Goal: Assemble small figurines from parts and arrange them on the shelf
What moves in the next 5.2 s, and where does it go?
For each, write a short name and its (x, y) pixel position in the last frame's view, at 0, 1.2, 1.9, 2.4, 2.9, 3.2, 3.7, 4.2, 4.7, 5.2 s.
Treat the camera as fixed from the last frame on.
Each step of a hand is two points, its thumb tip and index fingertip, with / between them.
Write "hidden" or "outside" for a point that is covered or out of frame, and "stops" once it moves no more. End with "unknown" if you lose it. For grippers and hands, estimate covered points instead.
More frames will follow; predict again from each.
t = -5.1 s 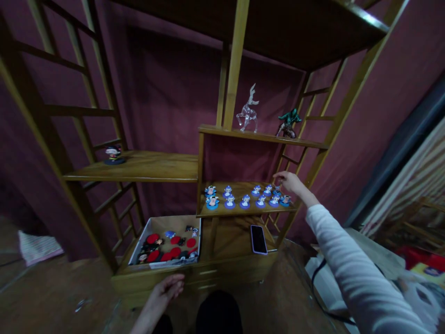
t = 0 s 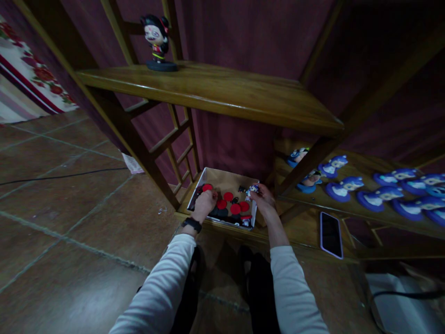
blue-haired figurine in white robe: (253, 190) (240, 188) (237, 189) (235, 192) (230, 188) (232, 189) (233, 192) stops
left hand: (217, 200)/(218, 197) (234, 195)/(232, 192) (230, 194)/(228, 192) unknown
right hand: (252, 191)/(253, 185) (239, 193)/(241, 185) (238, 194)/(238, 185) (236, 197)/(234, 187) (237, 193)/(236, 185) (235, 193)/(234, 193) (235, 195)/(235, 193) (242, 190)/(243, 186) (242, 192)/(242, 185) (238, 192)/(238, 187)

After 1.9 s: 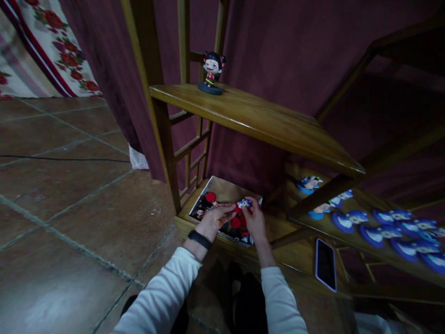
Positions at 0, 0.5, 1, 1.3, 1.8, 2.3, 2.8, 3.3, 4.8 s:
blue-haired figurine in white robe: (244, 203) (242, 206) (237, 201) (239, 202) (239, 205) (244, 209) (244, 212) (241, 209) (235, 206)
right hand: (244, 208)/(245, 199) (242, 211)/(241, 200) (244, 208)/(243, 199) (242, 207)/(241, 207) (242, 209)/(241, 207) (251, 205)/(251, 201) (251, 207)/(251, 200) (245, 206)/(246, 201) (243, 209)/(243, 199)

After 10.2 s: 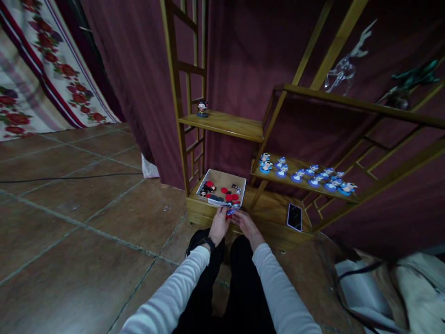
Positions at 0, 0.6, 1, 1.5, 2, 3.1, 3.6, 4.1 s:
right hand: (235, 213)/(233, 211) (234, 215)/(235, 213) (234, 216)/(235, 212) (235, 218)/(237, 211) (237, 218)/(237, 211) (238, 224)/(234, 212) (235, 217)/(234, 212) (236, 214)/(235, 211)

